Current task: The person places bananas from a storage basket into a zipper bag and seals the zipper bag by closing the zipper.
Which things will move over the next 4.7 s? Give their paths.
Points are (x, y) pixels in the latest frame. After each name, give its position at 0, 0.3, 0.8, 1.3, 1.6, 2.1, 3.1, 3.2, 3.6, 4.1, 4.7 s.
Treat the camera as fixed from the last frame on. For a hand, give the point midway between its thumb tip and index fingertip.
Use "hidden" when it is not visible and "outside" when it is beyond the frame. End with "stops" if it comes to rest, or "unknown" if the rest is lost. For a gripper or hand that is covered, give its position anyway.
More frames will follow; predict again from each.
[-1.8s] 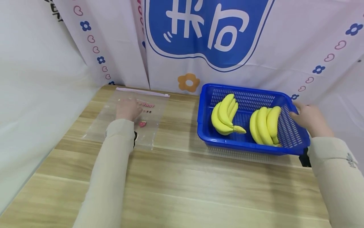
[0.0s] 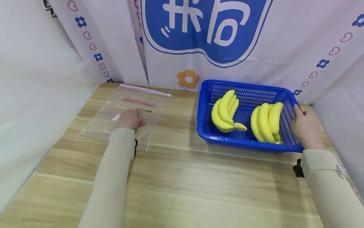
left hand: (137, 113) (135, 115) (132, 115) (132, 115) (132, 116) (131, 119) (131, 114) (131, 114) (132, 115) (133, 114) (138, 116)

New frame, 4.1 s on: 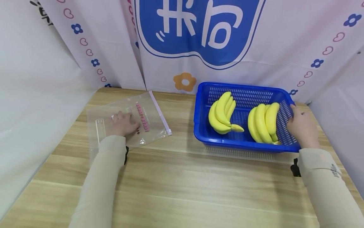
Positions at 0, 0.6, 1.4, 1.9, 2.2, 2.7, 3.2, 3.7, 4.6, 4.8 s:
left hand: (130, 118) (135, 120) (138, 119) (139, 121) (139, 123) (138, 119) (147, 113) (161, 116) (159, 118) (158, 119)

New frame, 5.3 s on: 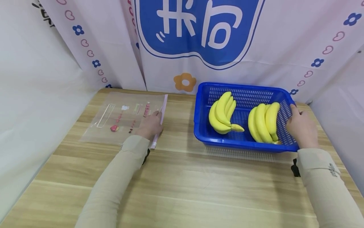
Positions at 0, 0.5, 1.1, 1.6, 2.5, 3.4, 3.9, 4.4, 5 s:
clear zipper bag with pink strip: (126, 117) (125, 117) (119, 115) (120, 114) (123, 111) stops
left hand: (156, 118) (155, 119) (148, 116) (147, 112) (144, 104) (141, 102) (143, 104) stops

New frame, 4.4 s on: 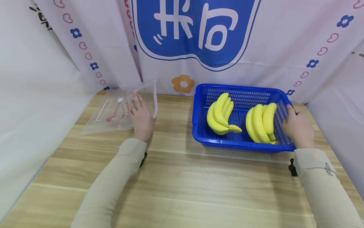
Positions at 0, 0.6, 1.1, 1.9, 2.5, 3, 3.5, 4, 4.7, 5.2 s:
yellow banana bunch: (261, 124) (261, 124) (261, 124) (261, 124) (259, 122) (258, 122) (257, 121) (256, 120) stops
right hand: (282, 112) (282, 112) (282, 111) (266, 110) (255, 117) (254, 118) (251, 116) (252, 116) (253, 112) (253, 110)

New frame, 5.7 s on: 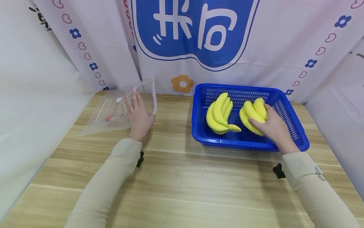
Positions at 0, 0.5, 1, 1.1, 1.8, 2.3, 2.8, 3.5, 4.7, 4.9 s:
clear zipper bag with pink strip: (121, 110) (126, 109) (131, 108) (132, 108) (138, 109) (140, 110) (140, 110) (139, 110) (143, 110) (143, 110)
yellow banana bunch: (254, 117) (255, 117) (255, 117) (255, 117) (256, 114) (259, 106) (255, 104) (228, 98) (194, 103) (190, 103)
left hand: (138, 103) (141, 103) (147, 104) (149, 104) (154, 106) (157, 106) stops
right hand: (252, 109) (252, 110) (252, 109) (253, 109) (254, 107) (258, 105) (254, 103) (226, 97) (192, 105) (188, 105)

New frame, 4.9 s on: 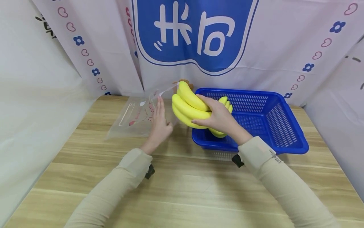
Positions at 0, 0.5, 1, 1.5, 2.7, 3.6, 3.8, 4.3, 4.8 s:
yellow banana bunch: (190, 106) (185, 106) (184, 107) (186, 108) (181, 112) (182, 116) (182, 115) (179, 110) (177, 108)
left hand: (160, 111) (159, 108) (161, 107) (162, 109) (160, 107) (156, 104) (157, 103) (158, 101) (159, 98)
right hand: (188, 108) (182, 107) (184, 105) (186, 104) (180, 113) (186, 119) (186, 117) (184, 113) (182, 110)

